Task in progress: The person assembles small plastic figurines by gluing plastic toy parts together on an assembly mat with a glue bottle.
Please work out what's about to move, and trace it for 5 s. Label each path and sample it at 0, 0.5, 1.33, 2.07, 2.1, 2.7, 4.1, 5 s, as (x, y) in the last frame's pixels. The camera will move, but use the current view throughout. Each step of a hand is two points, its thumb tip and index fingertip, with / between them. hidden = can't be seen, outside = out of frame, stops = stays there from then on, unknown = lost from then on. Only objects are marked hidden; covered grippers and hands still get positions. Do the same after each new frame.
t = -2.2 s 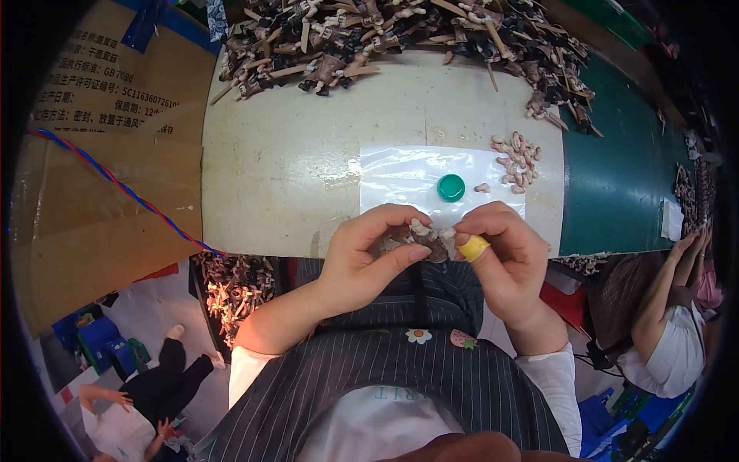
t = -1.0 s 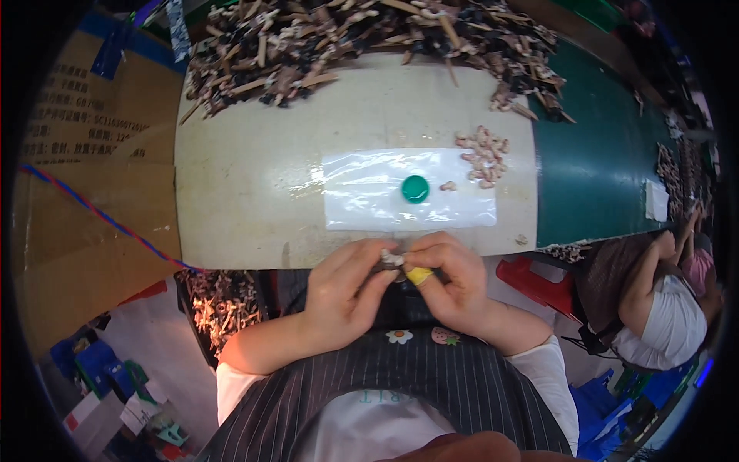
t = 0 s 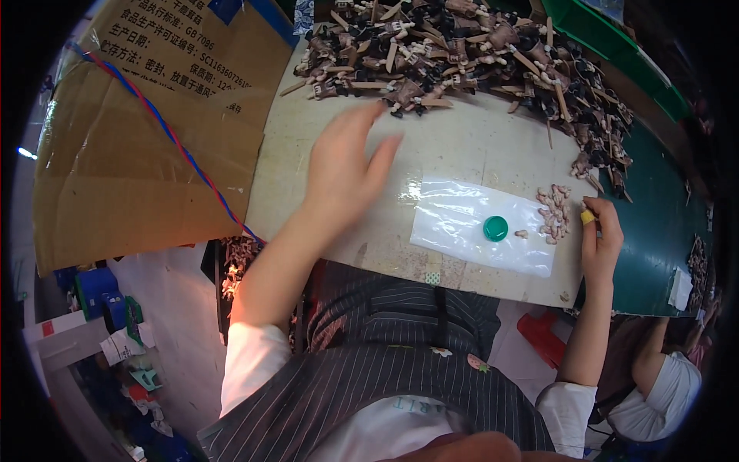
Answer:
brown plastic figurine: (405, 94) (364, 133) (432, 248) (470, 279) (470, 280) (453, 280) hidden hidden
small figurine arm: hidden (512, 245) (509, 238) (479, 277) (479, 277) (462, 278) hidden hidden
left hand: (394, 139)/(380, 107) (368, 142)/(359, 115) (438, 263)/(443, 231) (462, 290)/(468, 266) (462, 290)/(468, 265) (446, 291)/(453, 265) (425, 111)/(427, 93) (405, 242)/(413, 206)
right hand: (591, 219)/(587, 203) (525, 254)/(521, 244) (522, 255)/(516, 239) (488, 290)/(489, 282) (487, 291)/(488, 283) (467, 292)/(469, 284) (578, 235)/(571, 220) (566, 261)/(564, 243)

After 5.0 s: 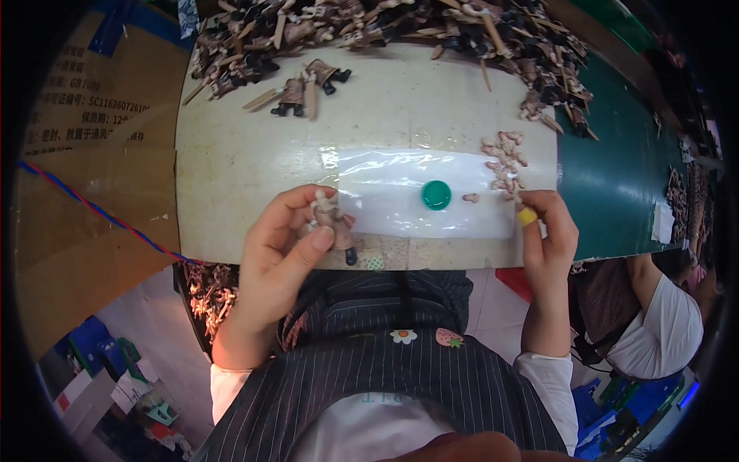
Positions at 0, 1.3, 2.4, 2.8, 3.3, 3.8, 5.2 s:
brown plastic figurine: (334, 225) (404, 254) (410, 276) (392, 299) (359, 303) hidden hidden
brown plastic figurine: (293, 94) (293, 94) (293, 94) (293, 94) (293, 94) (293, 94) (272, 194)
small figurine arm: (513, 198) (423, 250) (418, 275) (401, 298) hidden hidden hidden
small figurine arm: (471, 198) (471, 198) (471, 198) (471, 198) (471, 198) hidden (480, 216)
left hand: (328, 235)/(330, 191) (401, 267)/(409, 235) (400, 285)/(409, 258) (385, 300)/(391, 283) (353, 308)/(357, 291) (215, 346)/(208, 343) (272, 197)/(266, 174)
right hand: (531, 217)/(524, 198) (440, 260)/(435, 250) (424, 280)/(427, 276) (411, 306)/(411, 296) (389, 305)/(387, 282) (471, 211)/(475, 198) (484, 224)/(484, 213)

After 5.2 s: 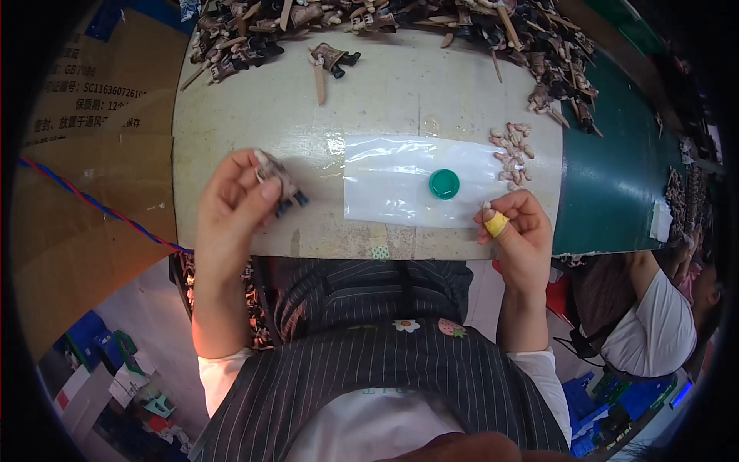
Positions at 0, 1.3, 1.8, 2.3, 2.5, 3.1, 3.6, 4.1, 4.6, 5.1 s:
brown plastic figurine: (277, 181) (397, 233) (421, 259) (428, 285) (427, 289) (422, 309) (278, 286) hidden hidden hidden
brown plastic figurine: (329, 57) (329, 57) (329, 57) (329, 57) (329, 57) (329, 57) (329, 57) (329, 57) (341, 54) (331, 213)
small figurine arm: (487, 208) (458, 213) (436, 259) (435, 285) (433, 289) (428, 311) hidden hidden hidden hidden
small figurine arm: hidden hidden hidden hidden hidden hidden hidden hidden (486, 211) (452, 189)
left hand: (275, 185)/(269, 160) (397, 243)/(399, 216) (412, 270)/(423, 241) (420, 289)/(430, 267) (420, 292)/(428, 270) (410, 309)/(423, 290) (278, 289)/(276, 275) (204, 306)/(192, 297) (349, 49)/(311, 43) (334, 221)/(329, 176)
right hand: (491, 215)/(491, 205) (474, 223)/(472, 212) (453, 262)/(453, 251) (440, 288)/(454, 265) (438, 292)/(452, 268) (432, 309)/(445, 286) (457, 254)/(464, 249) (525, 199)/(518, 184) (493, 222)/(494, 213) (474, 207)/(463, 189)

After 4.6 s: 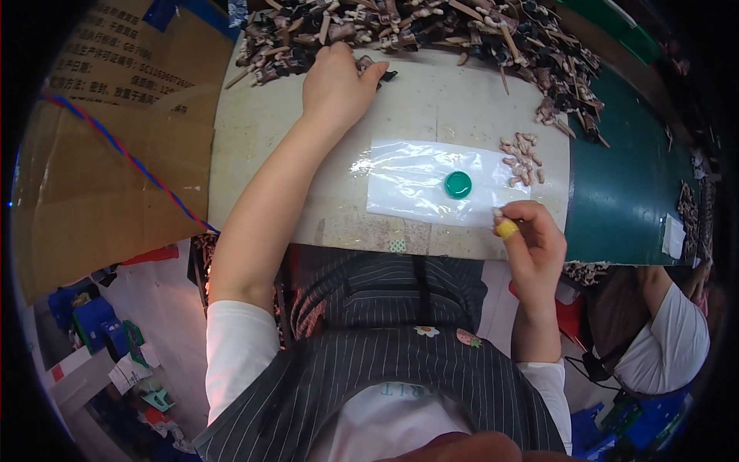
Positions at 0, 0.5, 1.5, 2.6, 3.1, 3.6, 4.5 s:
brown plastic figurine: (372, 69) (357, 199) (429, 247) (431, 278) (422, 294) (348, 278) hidden
small figurine arm: (498, 214) (467, 193) (442, 242) (438, 278) hidden hidden hidden
left hand: (379, 65)/(346, 58) (359, 208)/(357, 170) (420, 254)/(425, 225) (422, 280)/(430, 258) (415, 299)/(422, 284) (345, 284)/(345, 266) (242, 276)/(232, 266)
right hand: (504, 224)/(504, 215) (487, 211)/(476, 193) (456, 250)/(455, 243) (446, 284)/(448, 276) (432, 292)/(408, 261) (413, 276)/(406, 255) (552, 183)/(550, 167)

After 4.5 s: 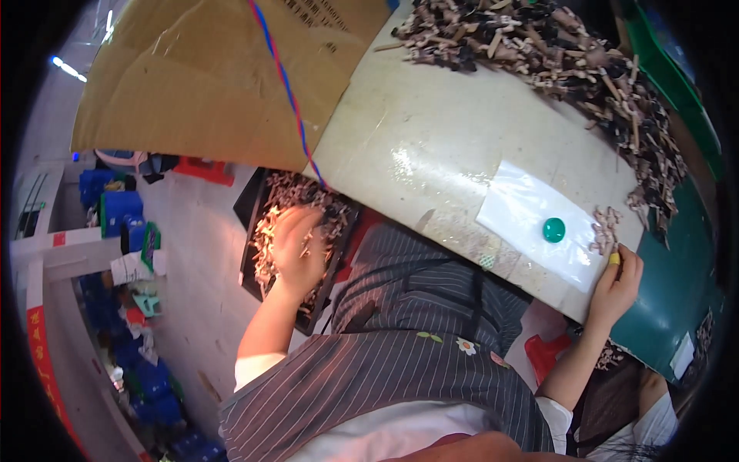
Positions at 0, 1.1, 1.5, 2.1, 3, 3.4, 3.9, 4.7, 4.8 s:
brown plastic figurine: hidden hidden (490, 91) (517, 235) (526, 271) (519, 283) (511, 306) hidden hidden
small figurine arm: hidden (576, 275) (563, 240) (569, 244) (535, 273) (526, 285) hidden hidden hidden
left hand: (319, 227)/(316, 213) (512, 48)/(477, 33) (474, 61)/(494, 73) (511, 241)/(523, 218) (519, 278)/(533, 257) (508, 289)/(528, 268) (502, 303)/(524, 294) (265, 253)/(258, 244) (280, 238)/(275, 226)
right hand: (619, 260)/(622, 246) (577, 284)/(582, 277) (572, 256)/(572, 244) (570, 262)/(572, 248) (535, 282)/(539, 278) (524, 291)/(531, 287) (517, 308)/(521, 277) (622, 251)/(625, 239) (622, 250)/(625, 238)

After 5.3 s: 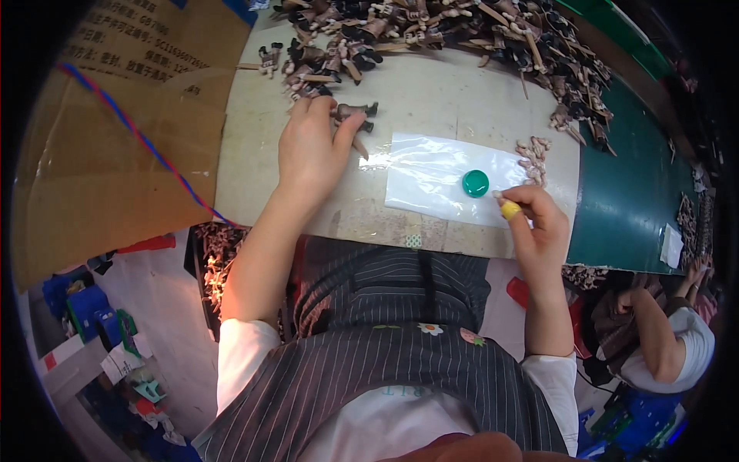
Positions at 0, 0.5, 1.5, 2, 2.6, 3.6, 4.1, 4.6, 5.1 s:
brown plastic figurine: (350, 114) (372, 184) (450, 246) (446, 246) (458, 282) hidden hidden hidden hidden
brown plastic figurine: hidden hidden hidden hidden hidden hidden hidden (305, 156) (388, 212)
small figurine arm: (498, 195) (480, 189) (460, 245) (454, 248) (457, 280) hidden hidden hidden hidden
small figurine arm: hidden hidden hidden hidden hidden hidden (561, 198) (498, 192) (481, 188)
left hand: (352, 121)/(330, 111) (370, 188)/(371, 164) (445, 255)/(451, 232) (443, 258)/(447, 233) (447, 290)/(458, 272) (218, 289)/(212, 289) (321, 99)/(304, 82) (307, 159)/(297, 139) (388, 215)/(395, 195)
right hand: (513, 205)/(510, 197) (496, 200)/(494, 192) (467, 255)/(468, 247) (459, 260)/(462, 251) (460, 275)/(453, 242) (581, 151)/(581, 141) (562, 207)/(562, 197) (510, 202)/(507, 192) (496, 197)/(493, 190)

